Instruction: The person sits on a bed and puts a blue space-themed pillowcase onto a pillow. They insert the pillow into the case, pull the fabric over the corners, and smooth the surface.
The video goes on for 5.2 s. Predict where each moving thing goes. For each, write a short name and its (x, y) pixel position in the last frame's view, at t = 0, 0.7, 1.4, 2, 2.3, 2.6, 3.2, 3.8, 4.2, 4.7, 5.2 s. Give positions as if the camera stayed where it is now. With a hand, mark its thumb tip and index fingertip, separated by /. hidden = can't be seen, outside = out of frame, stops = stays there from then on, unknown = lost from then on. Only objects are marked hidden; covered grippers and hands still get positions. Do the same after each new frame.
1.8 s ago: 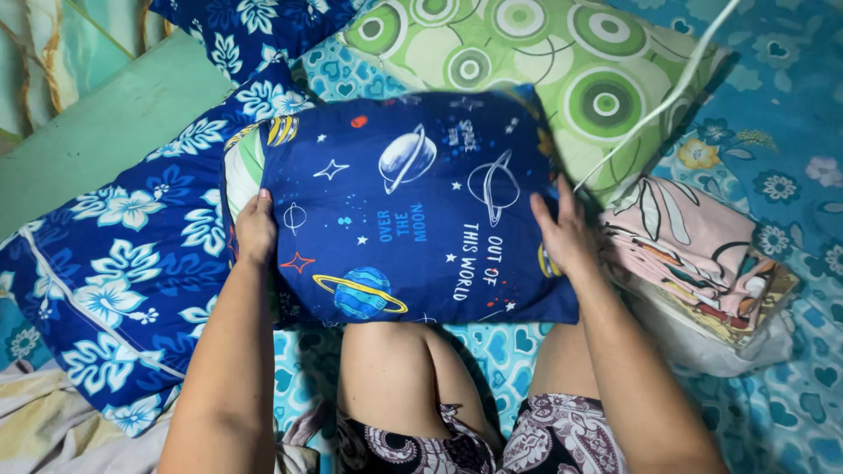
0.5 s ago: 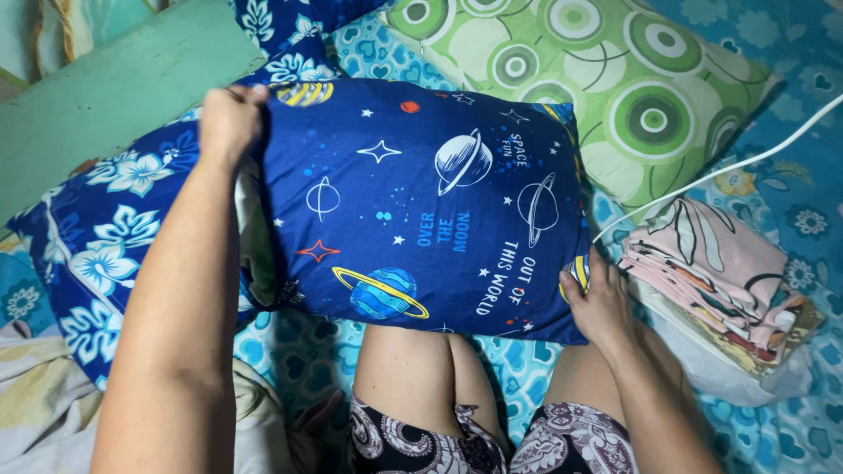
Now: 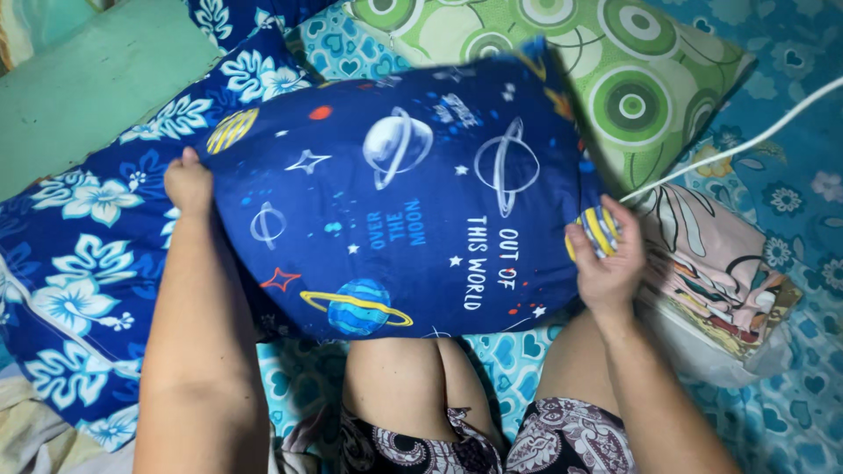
pillow in blue space-themed pillowcase: (395, 204) (397, 222) (373, 203) (375, 200) (378, 202) (385, 199) (379, 209) (386, 219) (397, 222) (399, 206) (464, 222)
left hand: (189, 149)/(191, 164) (289, 158)/(281, 145) (572, 232)/(571, 223) (571, 183)/(565, 183) (581, 183)/(565, 177) (568, 130)/(557, 95) (539, 92)/(538, 76) (542, 107)/(539, 98) (598, 83)/(580, 82) (533, 187)/(532, 152) (411, 179)/(391, 143)
right hand: (570, 231)/(600, 205) (611, 241)/(639, 226) (569, 245)/(567, 238) (578, 246)/(573, 235) (572, 243)/(566, 235) (579, 240)/(569, 240) (580, 247)/(574, 244) (588, 240)/(575, 235) (596, 233)/(576, 235) (548, 245)/(555, 236) (630, 274)/(644, 262)

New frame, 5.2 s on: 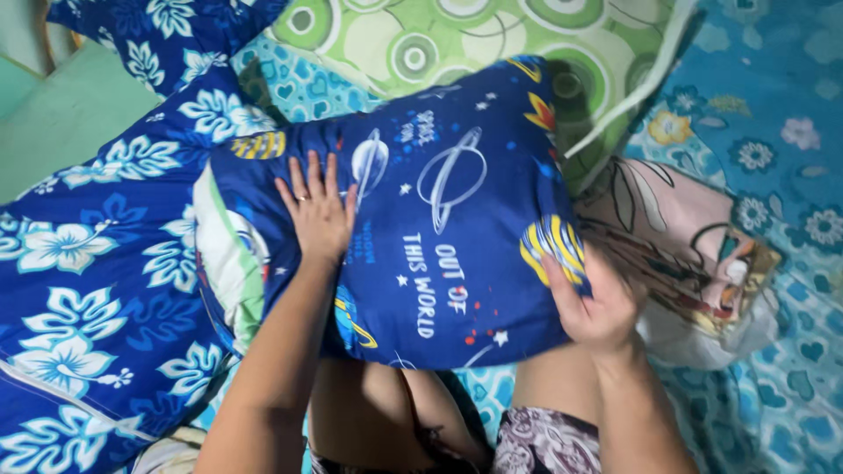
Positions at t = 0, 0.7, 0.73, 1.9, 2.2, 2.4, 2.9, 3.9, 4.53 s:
pillow in blue space-themed pillowcase: (395, 224) (383, 236) (377, 233) (348, 206) (361, 198) (375, 203) (357, 215) (376, 225) (370, 218)
left hand: (353, 188)/(328, 155) (338, 213)/(323, 198) (324, 214)/(313, 200) (143, 134)/(136, 147) (169, 127)/(161, 137) (198, 149)/(191, 159) (209, 302)/(173, 281) (223, 303)/(202, 288) (257, 180)/(231, 189)
right hand: (549, 254)/(561, 240) (356, 224)/(363, 181) (355, 227)/(362, 183) (189, 249)/(168, 187) (215, 213)/(195, 144) (237, 207)/(221, 146) (229, 325)/(206, 301) (270, 344)/(265, 337) (342, 285)/(334, 258)

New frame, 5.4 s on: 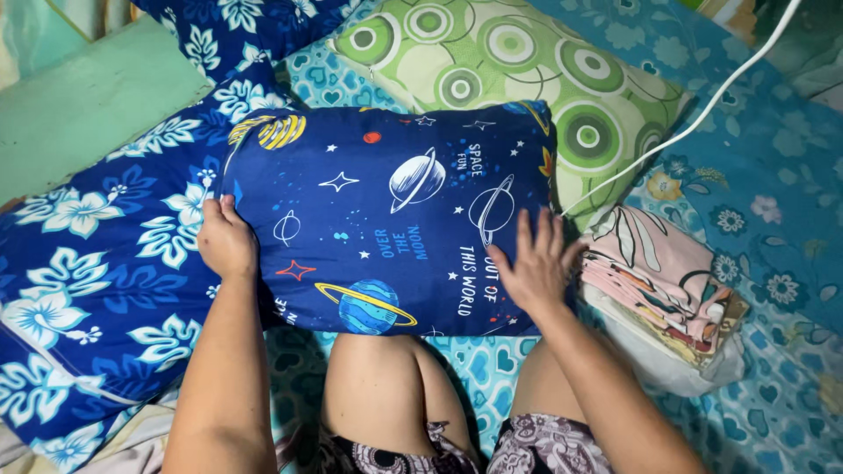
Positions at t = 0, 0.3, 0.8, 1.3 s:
right hand: (482, 248)/(514, 205) (368, 170)/(391, 130) (444, 156)/(463, 130) (501, 206)/(538, 180)

